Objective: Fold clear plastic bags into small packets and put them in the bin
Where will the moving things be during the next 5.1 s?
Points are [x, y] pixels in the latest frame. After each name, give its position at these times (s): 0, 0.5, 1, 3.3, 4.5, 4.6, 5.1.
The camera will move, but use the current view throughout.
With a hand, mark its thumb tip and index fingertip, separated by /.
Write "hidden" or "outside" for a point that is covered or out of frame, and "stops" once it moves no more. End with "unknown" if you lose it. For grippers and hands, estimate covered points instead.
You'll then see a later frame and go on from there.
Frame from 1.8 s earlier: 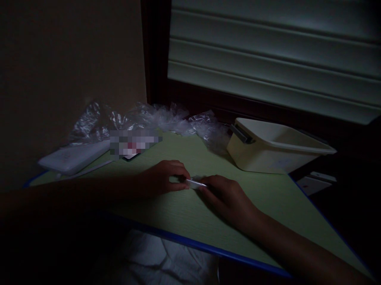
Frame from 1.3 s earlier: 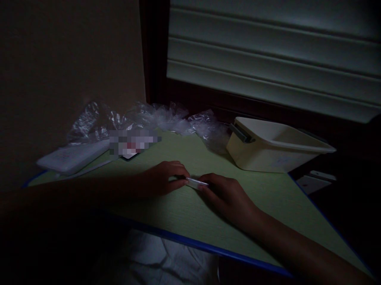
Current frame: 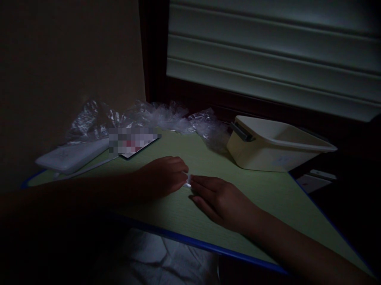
small folded clear plastic packet: [188, 180] [187, 181] [189, 181] [201, 177] [296, 119] [289, 119] [264, 137]
right hand: [194, 199]/[186, 186] [193, 199]/[186, 187] [195, 197]/[188, 186] [205, 177]/[207, 176] [302, 111]/[298, 120] [293, 113]/[292, 121] [266, 137]/[267, 137]

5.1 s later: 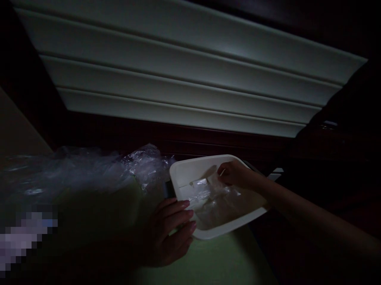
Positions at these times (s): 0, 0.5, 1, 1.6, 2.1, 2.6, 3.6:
small folded clear plastic packet: [215, 179] [211, 181] [203, 188] hidden hidden hidden hidden
clear plastic glove-shaped bag: [149, 171] [149, 171] [149, 171] [149, 171] [149, 171] [146, 171] [113, 269]
left hand: [184, 234]/[194, 229] [184, 231]/[193, 231] [185, 232]/[193, 230] [186, 237]/[197, 230] [98, 281]/[113, 264] outside outside/[72, 270]
right hand: [217, 178]/[217, 178] [211, 183]/[212, 179] [215, 187]/[211, 189] [198, 188]/[192, 187] [115, 215]/[122, 208] [135, 186]/[139, 175] outside

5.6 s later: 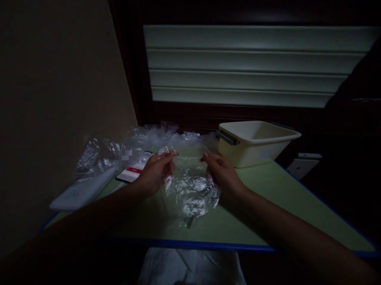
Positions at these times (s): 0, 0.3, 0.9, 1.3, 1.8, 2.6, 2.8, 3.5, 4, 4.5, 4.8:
clear plastic glove-shaped bag: [190, 182] [194, 172] [189, 165] [196, 191] [200, 202] [200, 201] [199, 199] [196, 192] [195, 190] [198, 190] [199, 189]
left hand: [177, 152]/[177, 157] [171, 142]/[177, 154] [171, 150]/[180, 154] unknown
right hand: [202, 153]/[200, 163] [219, 138]/[217, 148] [210, 151]/[211, 149] [211, 148]/[210, 154] [213, 170]/[214, 171] [188, 185]/[190, 168] [196, 185]/[196, 168] [214, 172]/[214, 156] [198, 186]/[197, 166] [210, 190]/[210, 171] [223, 190]/[220, 173]

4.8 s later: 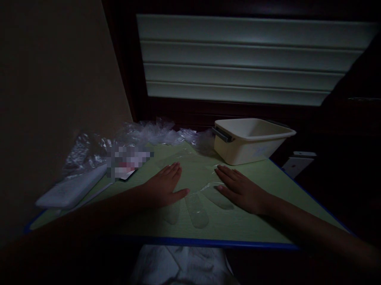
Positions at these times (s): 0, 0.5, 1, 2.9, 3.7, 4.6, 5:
right hand: [216, 188]/[214, 170] [200, 177]/[198, 161] [194, 182]/[195, 166] [201, 194]/[200, 201] [196, 182]/[190, 182] [199, 199]/[196, 200] [198, 203]/[189, 200]

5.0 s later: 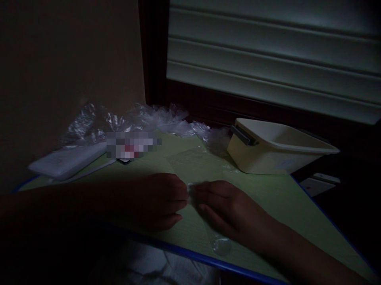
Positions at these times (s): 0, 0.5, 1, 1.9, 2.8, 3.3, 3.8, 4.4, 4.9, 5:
right hand: [201, 208]/[190, 201] [205, 199]/[197, 193] [202, 199]/[195, 187] [205, 209]/[197, 196] [211, 245]/[204, 247] [218, 223]/[212, 230] [204, 179]/[199, 182] [200, 177]/[192, 176] [208, 175]/[202, 174] [208, 176]/[203, 176]

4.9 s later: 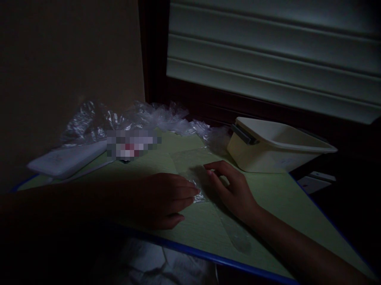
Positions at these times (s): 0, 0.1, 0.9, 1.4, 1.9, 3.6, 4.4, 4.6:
left hand: [184, 216]/[194, 203] [184, 214]/[193, 204] [185, 217]/[190, 204] [187, 213]/[196, 199] [186, 192]/[191, 183] [189, 216]/[194, 205] [185, 221]/[188, 212] unknown
right hand: [209, 173]/[203, 172] [210, 175]/[204, 174] [210, 208]/[201, 213] [209, 211]/[203, 218] [210, 212]/[203, 219] [231, 241]/[220, 248] [219, 184]/[215, 186] [215, 181]/[210, 182]

